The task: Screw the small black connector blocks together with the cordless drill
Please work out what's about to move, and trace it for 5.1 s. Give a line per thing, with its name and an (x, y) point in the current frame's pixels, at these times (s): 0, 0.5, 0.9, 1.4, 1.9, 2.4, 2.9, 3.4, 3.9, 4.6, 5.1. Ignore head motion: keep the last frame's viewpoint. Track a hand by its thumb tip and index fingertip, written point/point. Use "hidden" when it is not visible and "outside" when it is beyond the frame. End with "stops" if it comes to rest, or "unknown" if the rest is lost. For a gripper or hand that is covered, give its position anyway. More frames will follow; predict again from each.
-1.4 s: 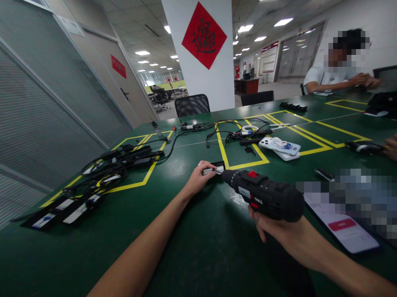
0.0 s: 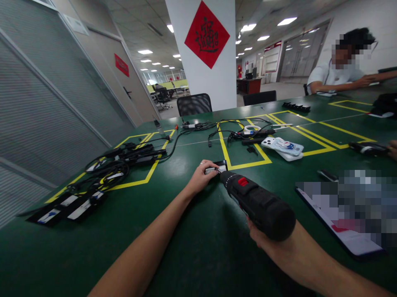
black and red cordless drill: (262, 199) (261, 200) (260, 201) (261, 202) (262, 200) (263, 199) (262, 199) (263, 200) (266, 198) (250, 204) (254, 198)

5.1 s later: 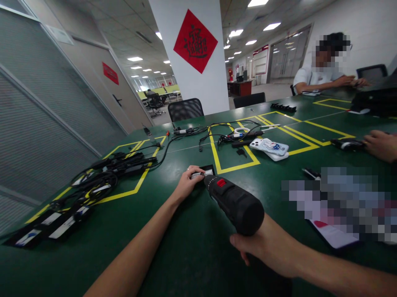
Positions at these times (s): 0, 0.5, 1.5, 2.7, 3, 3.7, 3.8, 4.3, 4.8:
black and red cordless drill: (236, 203) (240, 203) (240, 205) (241, 203) (242, 203) (243, 203) (242, 203) (246, 202) (244, 205)
right hand: (237, 243)/(236, 246) (235, 241)/(234, 241) (235, 240)/(244, 258) (234, 236)/(244, 260) (235, 237)/(245, 261) (233, 235)/(245, 261) (234, 235)/(245, 261) (237, 237)/(247, 261) (234, 241)/(247, 263)

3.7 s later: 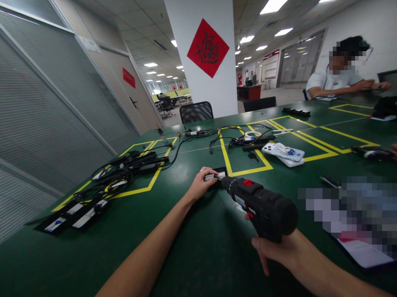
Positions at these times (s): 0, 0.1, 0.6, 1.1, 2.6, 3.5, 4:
right hand: (252, 239)/(266, 267) (253, 239)/(266, 267) (256, 241)/(267, 268) (254, 245)/(267, 270) (253, 243)/(265, 267) (252, 242)/(265, 269) (252, 240)/(256, 248)

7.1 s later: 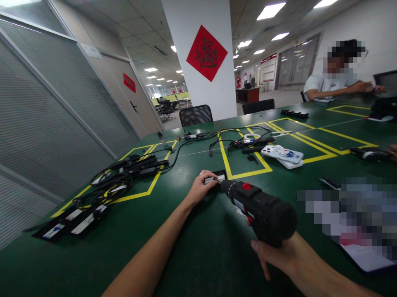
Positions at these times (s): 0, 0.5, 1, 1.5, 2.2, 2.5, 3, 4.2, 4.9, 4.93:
black and red cordless drill: (260, 210) (261, 209) (262, 209) (264, 207) (271, 208) (287, 221) (274, 220) (268, 207) stops
right hand: (252, 240)/(265, 268) (253, 238)/(267, 268) (255, 239)/(255, 242) (257, 238)/(266, 261) (260, 236)/(268, 256) (263, 239)/(258, 231) (265, 242)/(257, 199) (267, 240)/(267, 232) (267, 236)/(274, 239) (267, 236)/(274, 239)

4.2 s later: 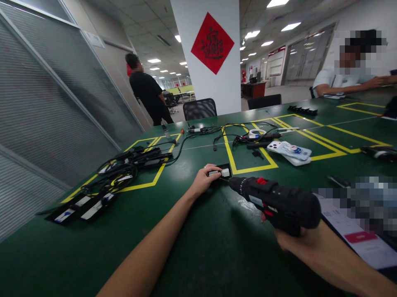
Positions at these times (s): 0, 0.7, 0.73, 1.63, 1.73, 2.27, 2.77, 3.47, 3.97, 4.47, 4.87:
black and red cordless drill: (276, 202) (275, 200) (275, 200) (270, 203) (270, 205) (264, 208) (263, 206) (266, 205) stops
right hand: (275, 234)/(274, 226) (275, 229)/(282, 233) (275, 230)/(282, 233) (273, 232)/(268, 230) (273, 233)/(268, 234) (271, 236)/(257, 221) (270, 232)/(255, 214) (271, 232)/(269, 243) (271, 231)/(257, 220) (271, 231)/(273, 243) (272, 232)/(275, 244)

